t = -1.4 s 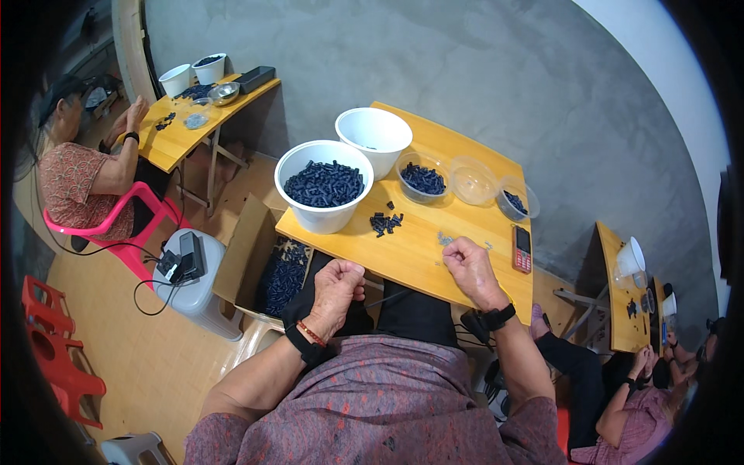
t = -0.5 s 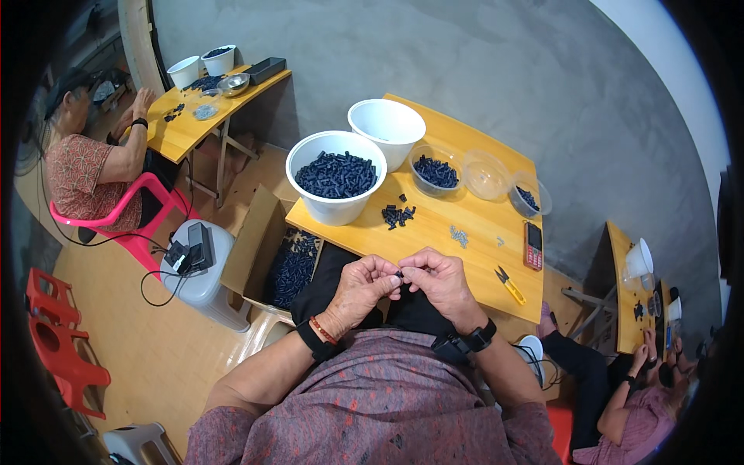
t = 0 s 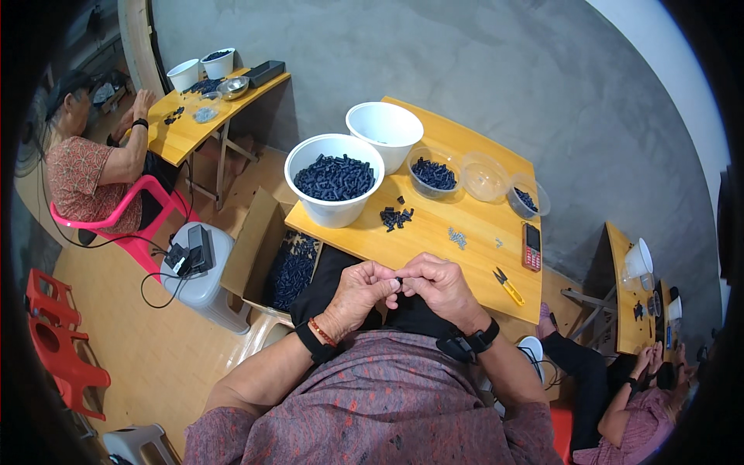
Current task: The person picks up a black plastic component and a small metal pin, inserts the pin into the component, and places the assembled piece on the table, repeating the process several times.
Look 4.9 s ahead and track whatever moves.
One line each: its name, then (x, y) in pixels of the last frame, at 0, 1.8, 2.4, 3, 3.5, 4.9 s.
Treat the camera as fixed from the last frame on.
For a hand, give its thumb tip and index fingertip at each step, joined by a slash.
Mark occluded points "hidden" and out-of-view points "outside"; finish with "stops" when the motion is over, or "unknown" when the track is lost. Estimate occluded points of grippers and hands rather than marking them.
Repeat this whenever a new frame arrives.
black plastic component: (399, 281) (366, 255) (377, 259) (392, 271) (394, 273) (386, 276)
small black plastic insert: hidden hidden (415, 231) (395, 265) (397, 267) hidden
left hand: (395, 282)/(395, 279) (364, 255)/(361, 254) (373, 260)/(372, 257) (389, 274)/(389, 269) (390, 275)/(391, 272) (380, 273)/(383, 275)
right hand: (405, 280)/(400, 276) (420, 215)/(412, 210) (420, 239)/(419, 233) (403, 264)/(398, 258) (404, 266)/(399, 262) (382, 285)/(391, 276)

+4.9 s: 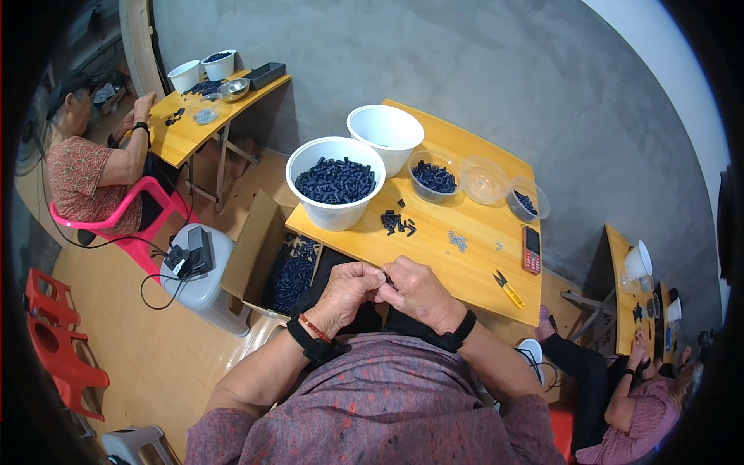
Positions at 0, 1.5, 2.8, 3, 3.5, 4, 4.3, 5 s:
black plastic component: hidden (418, 225) (395, 283) (394, 278) (399, 281) (398, 282) (398, 282) (392, 282)
left hand: (381, 276)/(384, 278) (307, 239)/(306, 241) (393, 284)/(393, 280) (392, 280)/(392, 277) (396, 284)/(396, 282) (395, 284)/(395, 281) (394, 285)/(393, 284) (389, 278)/(389, 278)
right hand: (383, 288)/(391, 279) (424, 227)/(425, 229) (460, 253)/(460, 246) (456, 255)/(455, 250) (413, 279)/(413, 273) (410, 284)/(410, 277) (410, 284)/(411, 278) (399, 281)/(397, 281)

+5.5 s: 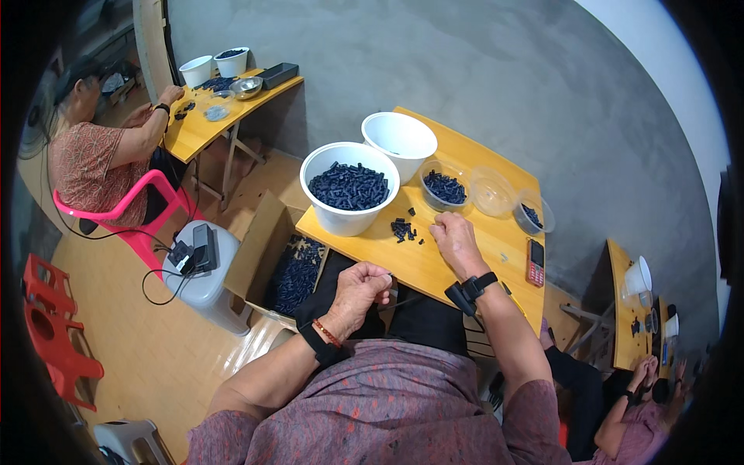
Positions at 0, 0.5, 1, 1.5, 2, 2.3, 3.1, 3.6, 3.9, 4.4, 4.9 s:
black plastic component: (389, 276) (399, 277) (404, 285) (404, 284) (401, 283) (403, 284) (399, 288) hidden hidden hidden hidden
left hand: (388, 278)/(387, 276) (395, 277)/(396, 275) (400, 287)/(404, 286) (401, 287)/(402, 284) (400, 286)/(402, 284) (396, 284)/(398, 285) (393, 284)/(396, 288) (373, 266)/(375, 271) (295, 237)/(299, 242) (307, 241)/(304, 244) (309, 240)/(311, 243)
right hand: (440, 224)/(441, 219) (436, 246)/(434, 244) (413, 279)/(409, 273) (412, 281)/(408, 274) (409, 282)/(403, 278) (411, 286)/(407, 271) (395, 298)/(403, 289) (403, 289)/(401, 277) (437, 233)/(435, 225) (411, 217)/(405, 214) (412, 218)/(408, 215)

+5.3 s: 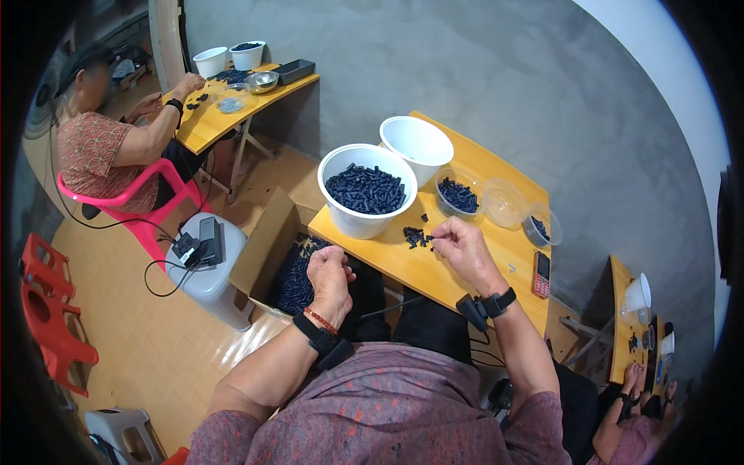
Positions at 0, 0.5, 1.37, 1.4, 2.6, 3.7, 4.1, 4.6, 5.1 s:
black plastic component: (430, 237) (411, 285) (401, 285) (401, 285) (400, 281) (412, 287) stops
left hand: (337, 248)/(338, 249) (408, 285)/(408, 278) (398, 282)/(399, 281) (398, 282)/(399, 280) (396, 281)/(395, 277) (409, 290)/(409, 288) stops
right hand: (437, 241)/(438, 239) (419, 288)/(420, 280) (476, 266)/(472, 262) (478, 266)/(474, 261) (459, 245)/(457, 242) (423, 284)/(422, 271) (418, 287)/(417, 275) (419, 287)/(417, 286) (421, 284)/(418, 283)

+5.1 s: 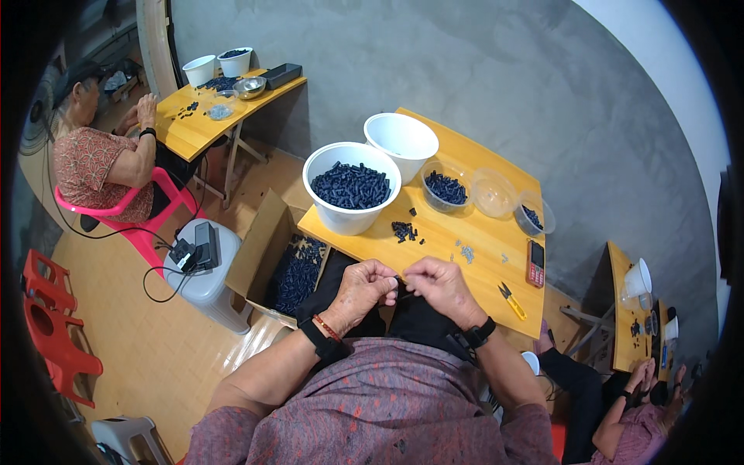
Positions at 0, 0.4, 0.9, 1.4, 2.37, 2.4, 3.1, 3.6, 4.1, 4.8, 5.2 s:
left hand: (396, 282)/(395, 281) (389, 273)/(389, 270) (397, 277)/(397, 275) (397, 278)/(398, 276) (397, 279)/(398, 276) (397, 279)/(398, 276) (395, 279)/(395, 278) (391, 276)/(395, 278) (390, 276)/(389, 281) (298, 236)/(306, 246) (306, 238)/(305, 243)
right hand: (412, 278)/(409, 277) (428, 244)/(430, 237) (414, 273)/(418, 269) (416, 274)/(413, 270) (409, 272)/(407, 273) (409, 271)/(407, 273) (405, 273)/(400, 269) (396, 288)/(399, 276) (391, 290)/(398, 281) (418, 243)/(417, 236) (412, 244)/(410, 241)

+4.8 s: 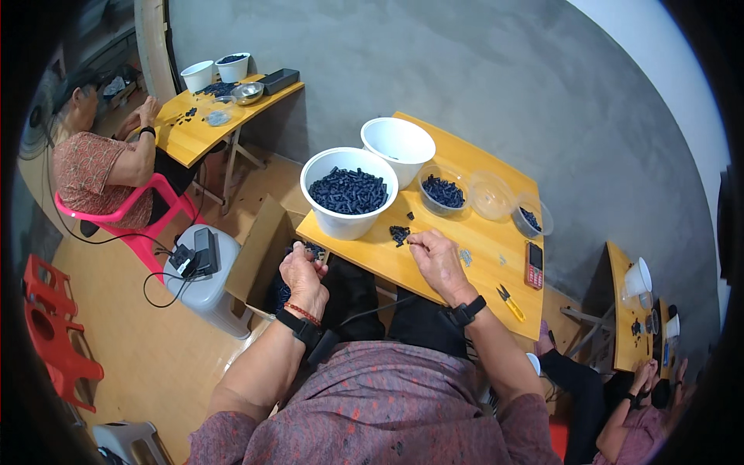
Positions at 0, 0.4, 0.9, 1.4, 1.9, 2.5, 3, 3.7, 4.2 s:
black plastic component: hidden hidden (398, 238) (398, 250) (395, 286) (394, 289) (394, 284) (390, 281) (396, 284)
left hand: (296, 241)/(305, 251) (305, 243)/(303, 248) (309, 245)/(311, 247) (327, 249)/(327, 252) (393, 283)/(391, 284) (389, 288)/(392, 285) (390, 286)/(391, 282) (388, 286)/(387, 280) (393, 287)/(394, 283)
right hand: (415, 246)/(414, 240) (409, 247)/(408, 245) (410, 241)/(407, 238) (409, 251)/(408, 248) (403, 287)/(402, 284) (456, 266)/(455, 265) (452, 270)/(452, 267) stops

